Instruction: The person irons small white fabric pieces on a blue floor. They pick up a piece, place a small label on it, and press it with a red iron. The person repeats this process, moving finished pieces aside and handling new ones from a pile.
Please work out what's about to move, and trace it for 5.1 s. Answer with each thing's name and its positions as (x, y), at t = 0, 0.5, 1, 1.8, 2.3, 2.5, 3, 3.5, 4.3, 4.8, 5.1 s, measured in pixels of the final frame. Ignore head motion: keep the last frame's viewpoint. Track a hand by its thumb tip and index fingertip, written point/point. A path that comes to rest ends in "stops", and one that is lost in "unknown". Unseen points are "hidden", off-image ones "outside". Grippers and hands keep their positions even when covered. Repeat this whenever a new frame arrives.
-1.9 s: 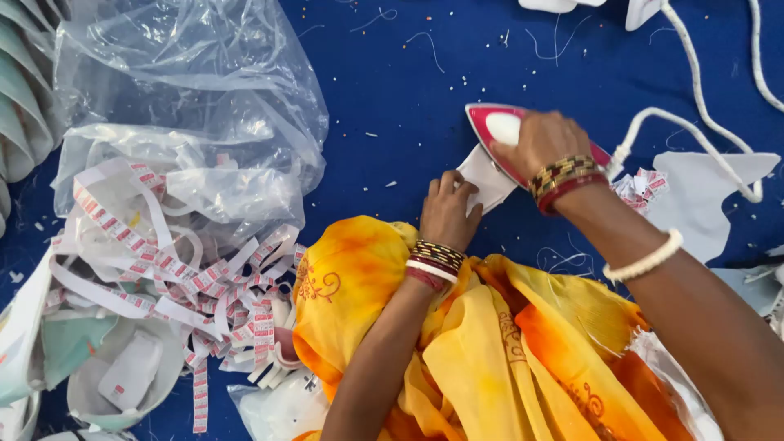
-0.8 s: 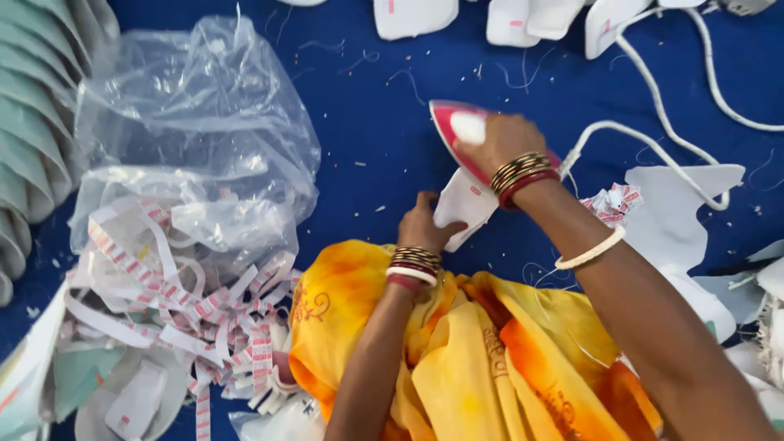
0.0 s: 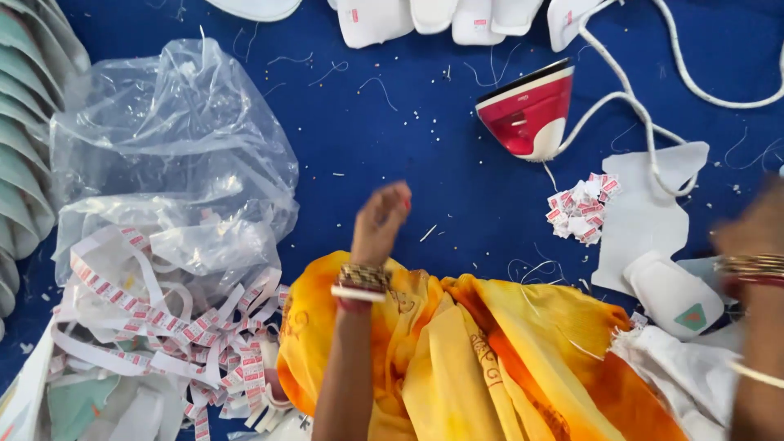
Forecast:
red iron: (529, 113) (529, 113) (529, 113) (529, 113) (529, 113) (528, 112) (478, 167) (461, 159) (457, 183) (499, 91) (525, 119)
white fabric piece: hidden (602, 253) (435, 207) (430, 199) (431, 196) (431, 196) (429, 196) (426, 200) (423, 211) (405, 153) (385, 16)
small red and white label: hidden hidden (571, 221) (437, 190) (432, 190) (433, 190) hidden hidden hidden (413, 133) hidden
left hand: (404, 204)/(403, 188) (475, 255)/(470, 228) (440, 215)/(414, 188) (439, 225)/(429, 198) (437, 224)/(429, 193) (438, 225)/(430, 194) (438, 225)/(429, 192) (433, 236)/(436, 220) (427, 231)/(426, 228) (401, 171)/(383, 160) (397, 22)/outside
right hand: (698, 197)/(718, 158) (623, 250)/(651, 234) (555, 222)/(572, 215) (434, 185)/(437, 179) (502, 179)/(539, 169) (512, 152)/(531, 140) (435, 186)/(470, 166) (418, 176)/(453, 157) (415, 197)/(448, 183) (494, 139)/(509, 103) (518, 163)/(540, 141)

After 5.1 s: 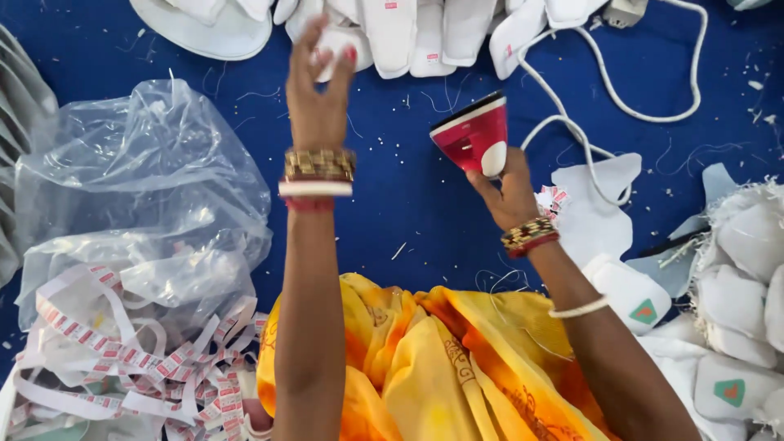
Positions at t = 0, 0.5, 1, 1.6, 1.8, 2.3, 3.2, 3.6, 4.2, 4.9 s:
red iron: (474, 137) (475, 133) (475, 133) (475, 133) (475, 133) (475, 133) (446, 181) (436, 182) (420, 187) (448, 108)
white fabric piece: (628, 294) (622, 289) (409, 223) (408, 213) (410, 211) (402, 209) (400, 210) (398, 214) (396, 221) (368, 157)
small red and white label: hidden hidden hidden (556, 198) (511, 207) (418, 202) (411, 204) hidden hidden (383, 140)
left hand: (350, 56)/(321, 18) (399, 234)/(400, 221) (403, 236)/(388, 208) (402, 235)/(397, 207) (404, 234)/(405, 211) (401, 236)/(411, 204) (401, 238)/(410, 204) (395, 236)/(398, 209) (402, 235)/(382, 213) (363, 170)/(351, 162)
right hand: (470, 174)/(487, 155) (633, 296)/(643, 276) (507, 224)/(502, 214) (565, 201)/(568, 199) (519, 206)/(521, 200) (418, 194)/(417, 186) (413, 179)/(449, 167) (404, 173)/(440, 164) (388, 178)/(422, 173) (441, 139)/(462, 132)

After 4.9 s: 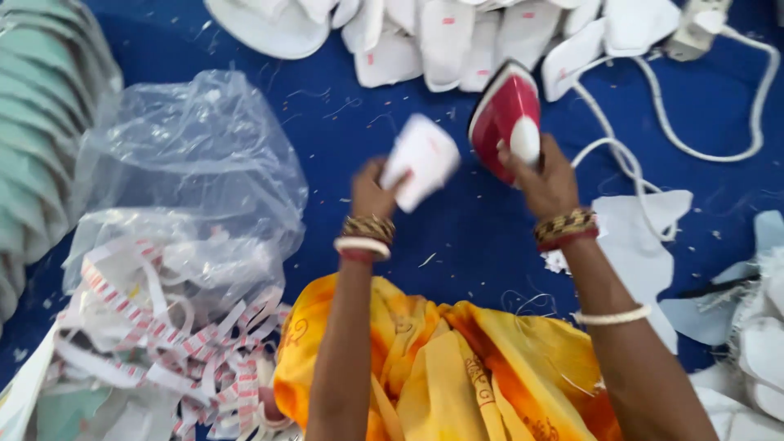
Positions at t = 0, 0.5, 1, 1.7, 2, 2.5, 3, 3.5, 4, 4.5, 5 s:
red iron: (506, 123) (530, 157) (530, 157) (530, 157) (530, 157) (530, 157) (530, 157) (530, 157) (530, 157) (494, 170) (482, 190)
white fabric piece: hidden hidden hidden (439, 234) (437, 224) (459, 222) (458, 221) stops
small red and white label: hidden hidden hidden hidden hidden (603, 260) (483, 236) (457, 209) (453, 209) (455, 214) hidden
left hand: (412, 174)/(400, 165) (406, 170)/(407, 160) (440, 247)/(441, 230) (449, 241)/(439, 221) (453, 243)/(414, 198) (461, 248)/(446, 208) (461, 248)/(444, 211) (454, 247)/(449, 209) (453, 246)/(451, 212) (454, 251)/(453, 215) (456, 249)/(446, 213)
right hand: (501, 153)/(520, 149) (627, 233)/(635, 212) unknown

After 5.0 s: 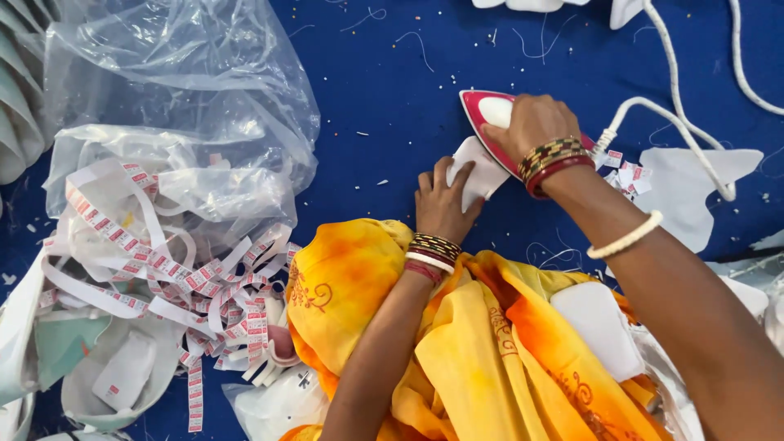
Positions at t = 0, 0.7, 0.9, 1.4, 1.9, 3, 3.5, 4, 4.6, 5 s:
red iron: (514, 135) (507, 148) (512, 158) (576, 85) (586, 97) (586, 97) (586, 97) (586, 97) (586, 97) (581, 85)
white fabric piece: (741, 296) (741, 296) (741, 296) (741, 296) (710, 299) (476, 165) (475, 164) (464, 165) stops
small red and white label: hidden hidden hidden hidden hidden (629, 156) (651, 166) (482, 174) (470, 157) (469, 158)
left hand: (478, 202)/(471, 161) (482, 202)/(438, 153) (477, 200)/(442, 160) outside (463, 200)/(466, 184) (466, 189)/(442, 155) (470, 196)/(462, 171) (471, 194)/(464, 171) (467, 192)/(467, 158) (464, 193)/(464, 159)
right hand: (482, 130)/(521, 124) (469, 150)/(504, 139) (476, 153)/(508, 137) (563, 128)/(581, 111) (722, 294)/(746, 274) (632, 164)/(635, 155) (635, 159)/(637, 157) (488, 170)/(485, 163) (482, 157)/(492, 150) (559, 119)/(586, 102)

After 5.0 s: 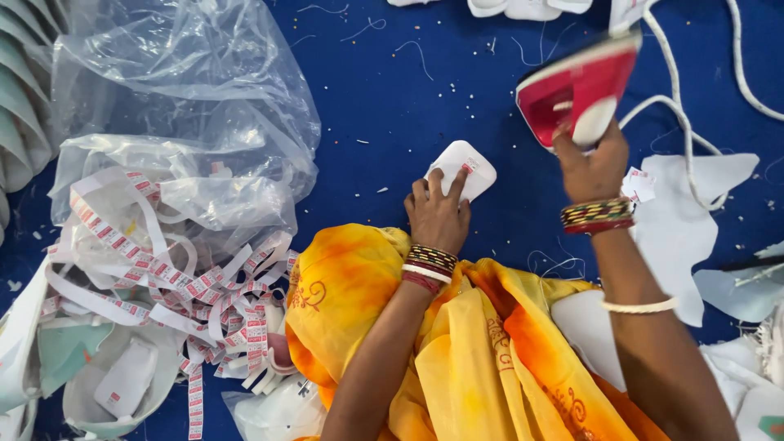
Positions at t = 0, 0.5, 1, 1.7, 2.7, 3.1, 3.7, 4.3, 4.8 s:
red iron: (577, 96) (513, 152) (498, 152) (501, 175) (567, 134) stops
white fabric piece: (461, 173) (451, 171) (452, 181) (451, 193) hidden hidden hidden hidden hidden
white fabric piece: (589, 336) (589, 336) (589, 336) (589, 336) (589, 336) (594, 342) (643, 345) (457, 185) (456, 176)
left hand: (462, 201)/(462, 168) (461, 201)/(462, 167) (461, 205)/(450, 179) (449, 199)/(438, 173) (452, 104)/(449, 77) (483, 213)/(485, 199) (491, 219)/(491, 203) (458, 201)/(438, 187) (459, 205)/(442, 170)
right hand: (555, 129)/(582, 112) (468, 160)/(509, 160) (463, 158)/(500, 154) (461, 179)/(495, 176) (601, 229)/(624, 206) (579, 333)/(612, 320) (645, 316)/(664, 299) (617, 215)/(627, 200) (642, 211)/(645, 204)

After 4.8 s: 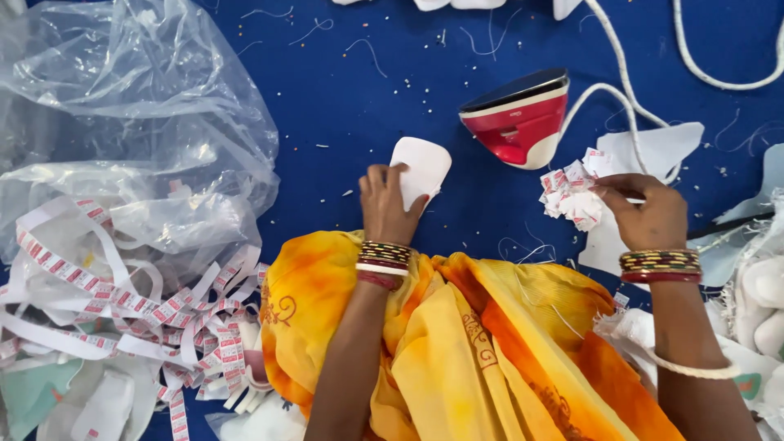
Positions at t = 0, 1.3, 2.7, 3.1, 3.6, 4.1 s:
red iron: (519, 120) (519, 120) (445, 158) (447, 157) (434, 87) (510, 117)
white fabric piece: (416, 173) (416, 171) (412, 187) (414, 190) (419, 178) hidden
small red and white label: (588, 183) (420, 161) hidden hidden (426, 158) hidden
left hand: (423, 201)/(402, 168) (424, 209)/(419, 169) (414, 203)/(414, 188) (412, 202)/(397, 184) (410, 203)/(387, 182) outside
right hand: (601, 192)/(604, 185) (491, 179)/(536, 163) (403, 165)/(436, 149) (409, 161)/(445, 151) (409, 99)/(446, 77) (510, 166)/(537, 138)

